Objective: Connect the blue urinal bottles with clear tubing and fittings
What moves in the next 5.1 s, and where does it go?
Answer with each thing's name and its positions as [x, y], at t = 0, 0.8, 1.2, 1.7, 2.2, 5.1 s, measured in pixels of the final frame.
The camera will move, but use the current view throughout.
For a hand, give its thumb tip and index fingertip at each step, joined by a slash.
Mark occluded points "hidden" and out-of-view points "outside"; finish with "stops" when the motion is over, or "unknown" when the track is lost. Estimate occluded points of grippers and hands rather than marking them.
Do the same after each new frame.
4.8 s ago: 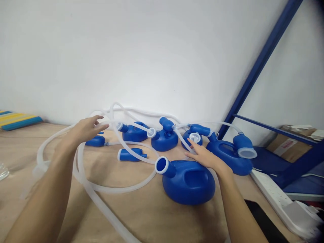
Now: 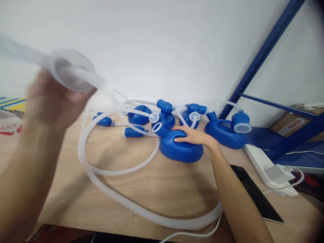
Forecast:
large blue urinal bottle with handle: [181, 146] [179, 150] [178, 151] [179, 152] [182, 158] [187, 160]
clear corrugated tube with cap fitting: hidden [106, 102] [102, 104] [104, 95] [104, 105] hidden
right hand: [173, 140]/[170, 129] [168, 140]/[167, 131] [167, 141]/[166, 131] [167, 141]/[165, 133] [168, 127]/[170, 140] [171, 143]/[169, 138]

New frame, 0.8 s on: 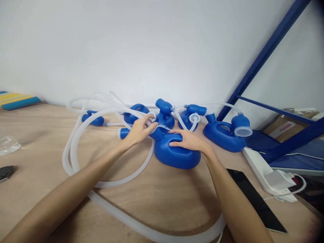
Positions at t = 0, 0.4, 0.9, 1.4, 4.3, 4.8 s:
large blue urinal bottle with handle: [177, 152] [176, 153] [177, 155] [181, 161] [185, 163] [180, 162]
clear corrugated tube with cap fitting: [99, 99] [94, 102] [95, 91] [96, 102] hidden hidden
left hand: [155, 121]/[155, 118] [163, 134]/[161, 120] [163, 134]/[163, 126] [165, 140]/[161, 123] unknown
right hand: [168, 143]/[167, 132] [167, 144]/[165, 133] [167, 145]/[164, 135] [168, 130]/[169, 143] [172, 147]/[169, 140] [171, 92]/[177, 84]

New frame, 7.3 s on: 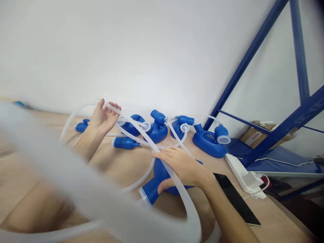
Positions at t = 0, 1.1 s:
large blue urinal bottle with handle: [168, 175] [173, 168]
clear corrugated tube with cap fitting: [147, 219] [136, 215]
left hand: [105, 96]/[109, 101] [135, 142]/[136, 140]
right hand: [155, 188]/[150, 158] [153, 176]/[149, 172]

